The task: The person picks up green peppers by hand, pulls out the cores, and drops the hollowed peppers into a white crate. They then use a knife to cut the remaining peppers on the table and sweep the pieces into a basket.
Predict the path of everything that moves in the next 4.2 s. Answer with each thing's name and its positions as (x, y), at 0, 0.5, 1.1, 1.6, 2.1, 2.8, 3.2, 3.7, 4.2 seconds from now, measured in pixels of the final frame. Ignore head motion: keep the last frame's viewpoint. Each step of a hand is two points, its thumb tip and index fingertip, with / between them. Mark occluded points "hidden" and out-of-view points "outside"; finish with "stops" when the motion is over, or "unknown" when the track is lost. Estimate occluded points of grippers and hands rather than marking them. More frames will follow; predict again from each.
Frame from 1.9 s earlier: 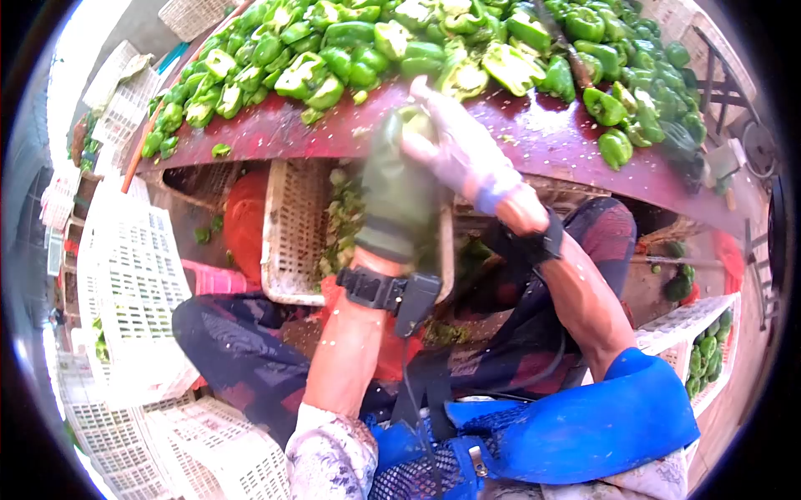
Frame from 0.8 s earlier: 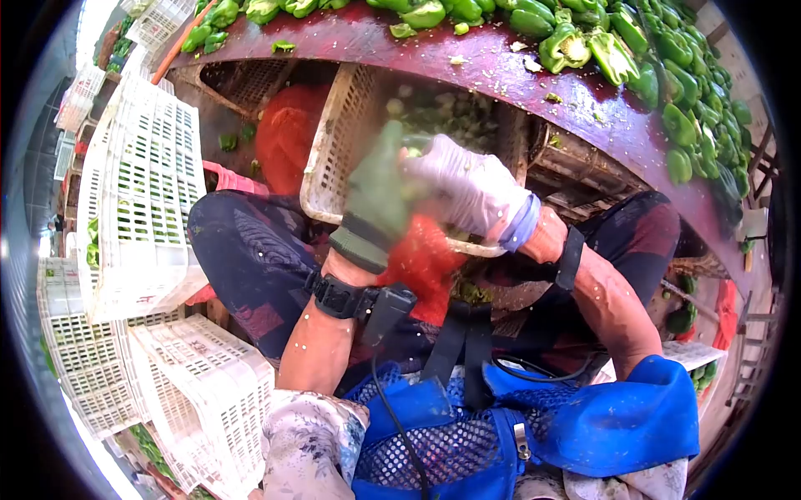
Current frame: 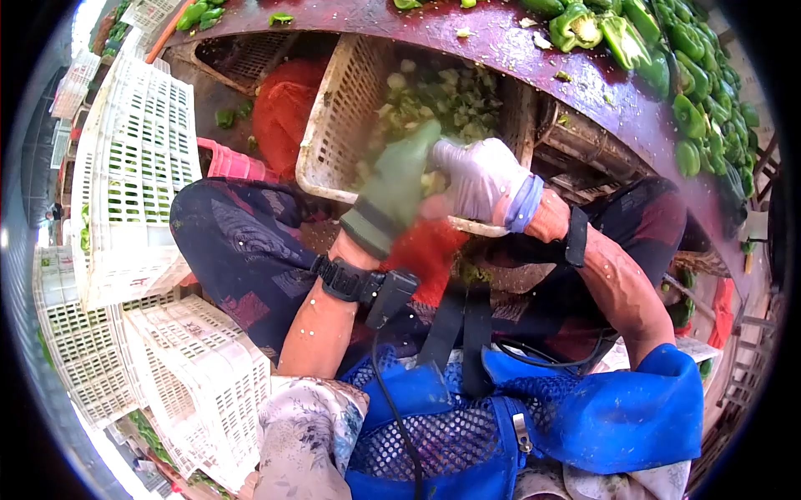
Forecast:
small cut green pepper: (429, 172) (432, 174) (399, 146) hidden hidden hidden hidden hidden hidden
green pepper half with white core: (574, 27) (574, 27) (574, 27) (574, 27) (584, 43) (331, 45) (293, 62) (290, 54) (223, 68)
left hand: (436, 168)/(443, 126) (430, 160)/(441, 143) (371, 108)/(408, 103) (66, 140)/(59, 126) (408, 53)/(409, 41) (287, 22)/(338, 17) (242, 50)/(290, 33) (236, 46)/(289, 21) (189, 65)/(226, 32)
right hand: (427, 205)/(439, 171) (430, 207)/(437, 177) (487, 118)/(494, 97) (555, 76)/(558, 72) (584, 39)/(590, 22) (515, 61)/(529, 13) (429, 70)/(422, 16) (551, 78)/(584, 48) (365, 106)/(368, 92)

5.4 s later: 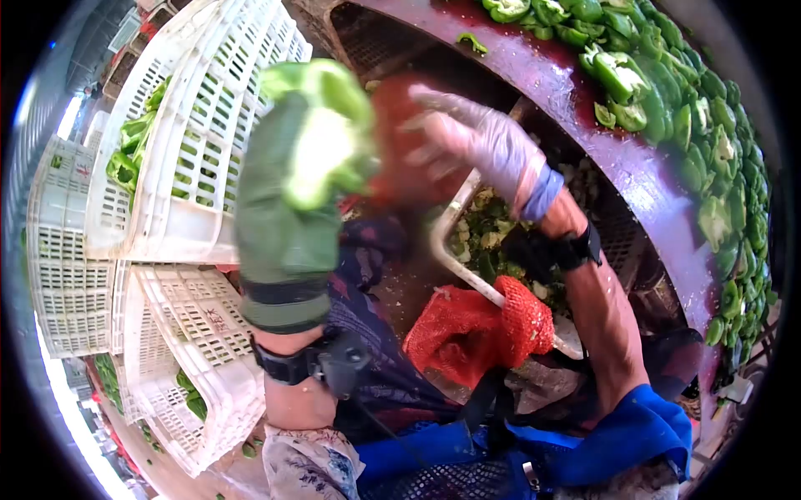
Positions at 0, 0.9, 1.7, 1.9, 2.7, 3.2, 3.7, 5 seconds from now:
green pepper half with white core: (322, 131) (677, 83) (692, 231) stops
orange mesh bag: (407, 144) (410, 107) (695, 214) (697, 240) (761, 284) hidden hidden hidden
cleaver with wooden handle: (745, 233) (745, 233) (745, 233) (745, 233) (745, 233) (745, 233) (748, 211) (751, 254)
left hand: (284, 116)/(310, 86) (366, 86)/(371, 77) (666, 226)/(669, 196) (698, 281)/(702, 254) (740, 320)/(765, 312) (708, 288)/(729, 261) (709, 258)/(723, 231) (703, 266)/(716, 216)
right hand: (438, 113)/(424, 101) (707, 105)/(689, 86) (668, 232)/(679, 214) (692, 267)/(692, 261) unknown

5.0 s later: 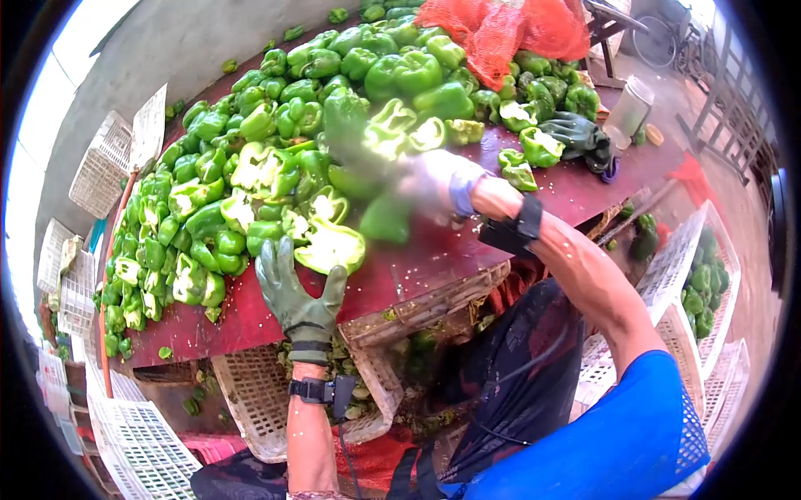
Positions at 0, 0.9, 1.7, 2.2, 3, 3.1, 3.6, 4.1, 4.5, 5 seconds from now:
green pepper half with white core: (328, 245) (328, 245) (328, 245) (328, 245) (328, 245) (328, 245) (329, 269) stops
cleaver with wooden handle: (363, 156) (390, 174) (390, 174) (387, 188) (481, 78) (477, 55) (381, 112) (546, 81) (482, 184) (443, 100)
whole green bell pepper: (443, 102) hidden (324, 132) (310, 218) stops
left hand: (344, 269)/(286, 241) (335, 266)/(291, 243) (324, 265)/(289, 245) (323, 266)/(286, 249) (323, 263)/(289, 247) (323, 265)/(288, 248) (358, 279)/(302, 248) (353, 279)/(298, 252) stops
right hand: (408, 190)/(413, 188) (446, 125)/(445, 98) (322, 135)/(335, 108) (421, 184)/(421, 171) (483, 103)/(484, 100) (477, 96)/(479, 95) (410, 148)/(415, 148) (544, 138)/(544, 110) (510, 227)/(505, 195) (464, 135)/(461, 90)

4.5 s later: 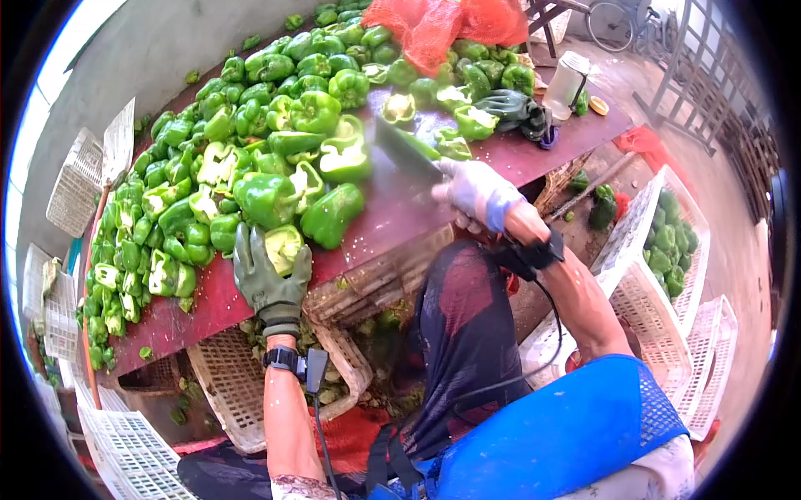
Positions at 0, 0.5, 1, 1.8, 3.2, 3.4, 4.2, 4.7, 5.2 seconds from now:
green pepper half with white core: (283, 247) (285, 248) (286, 249) (285, 248) (284, 248) (285, 248) (285, 248) (216, 280) (206, 279)
cleaver with wooden handle: (411, 152) (376, 86) (351, 92) (423, 105) (350, 89) (334, 101) (440, 70) stops
whole green bell pepper: (265, 199) (265, 199) (265, 199) (265, 199) (265, 199) (265, 199) (265, 199) (272, 251) (425, 310)
left hand: (304, 250)/(258, 228) (303, 249)/(256, 228) (304, 249)/(254, 227) (301, 250)/(254, 228) (302, 250)/(255, 227) (300, 250)/(253, 229) (301, 251)/(254, 230) (197, 309)/(200, 297) (201, 312)/(199, 309)
right hand: (441, 188)/(437, 163) (395, 114)/(391, 76) (364, 103)/(361, 93) (433, 132)/(429, 104) (357, 109)/(345, 82) (357, 121)/(348, 100) (340, 124)/(340, 87) (236, 253)/(205, 220) (267, 162)/(263, 151)

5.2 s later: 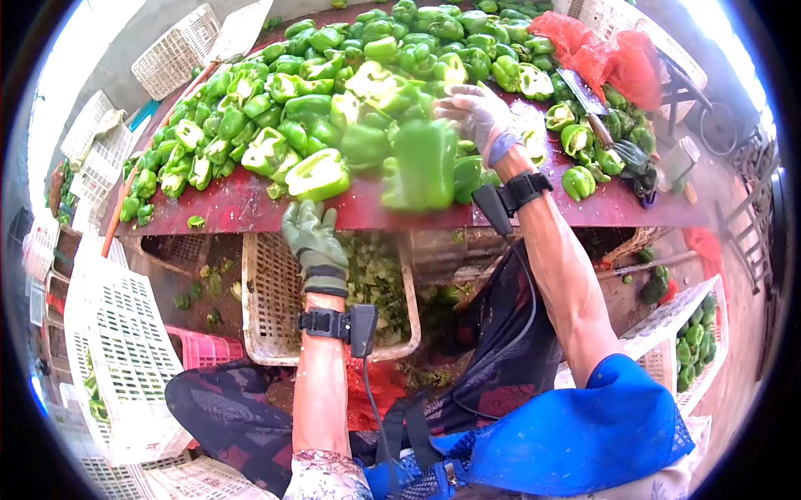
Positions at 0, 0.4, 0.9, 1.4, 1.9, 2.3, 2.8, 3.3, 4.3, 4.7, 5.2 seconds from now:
cleaver with wooden handle: (586, 97) (586, 97) (584, 96) (582, 95) (581, 95) (573, 89) (512, 145) (557, 153) (512, 139) (525, 144) (494, 155)
whole green bell pepper: (422, 165) (422, 165) (422, 165) (422, 165) (422, 165) (422, 165) (514, 266) (471, 175) (467, 162) (471, 163) (462, 162)
long green pepper half: (473, 177) (473, 177) (473, 177) (473, 177) (473, 177) (473, 177) (508, 141) (519, 139) (538, 134) stops
left hand: (304, 202)/(296, 200) (361, 238)/(366, 226) (453, 298)/(454, 290) (488, 306)/(481, 299) (498, 306)/(494, 297) (510, 309)/(512, 301) (515, 305)/(517, 289) (487, 182)/(467, 140) (467, 159)/(457, 162) (467, 162)/(462, 167) (455, 156)/(449, 165)
right hand: (444, 100)/(439, 90) (456, 103)/(451, 99) (520, 114)/(507, 116) (601, 143)/(596, 134) (591, 118)/(598, 109) (596, 119)/(586, 108) (559, 181)/(552, 168) (593, 219)/(588, 190) (532, 191)/(533, 160) (558, 219)/(563, 171) (528, 197)/(525, 163)

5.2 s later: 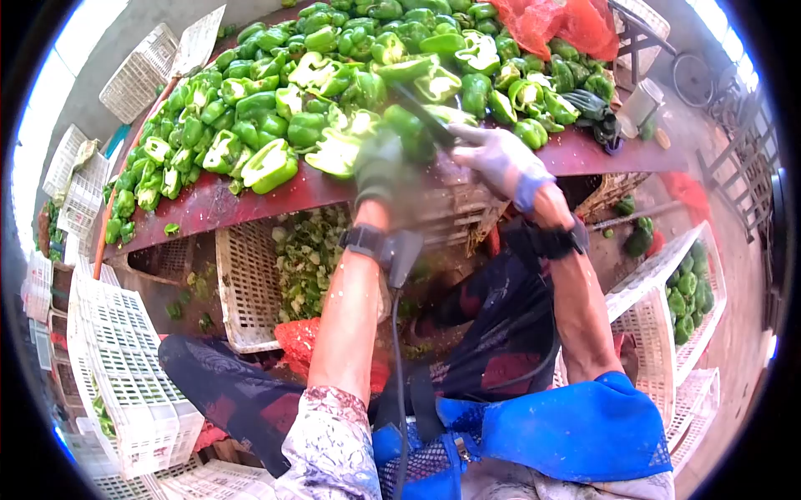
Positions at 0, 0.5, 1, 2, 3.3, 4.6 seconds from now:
cleaver with wooden handle: (425, 117) (494, 77) (495, 84) stops
pale-faced green pepper half: (335, 154) (335, 154) (335, 154) (340, 153) (254, 214) (255, 247)
seedy green pepper piece: hidden hidden hidden (407, 78) (290, 162) (298, 168)
left hand: (392, 126)/(390, 136) (401, 128)/(386, 125) (265, 145)/(256, 133) (304, 163)/(307, 151) (213, 234)/(238, 203) (218, 287)/(210, 248)
right hand: (458, 150)/(453, 118) (451, 123)/(444, 99) (364, 86)/(373, 63) (406, 80)/(402, 69) (317, 147)/(307, 123) (258, 261)/(242, 220)

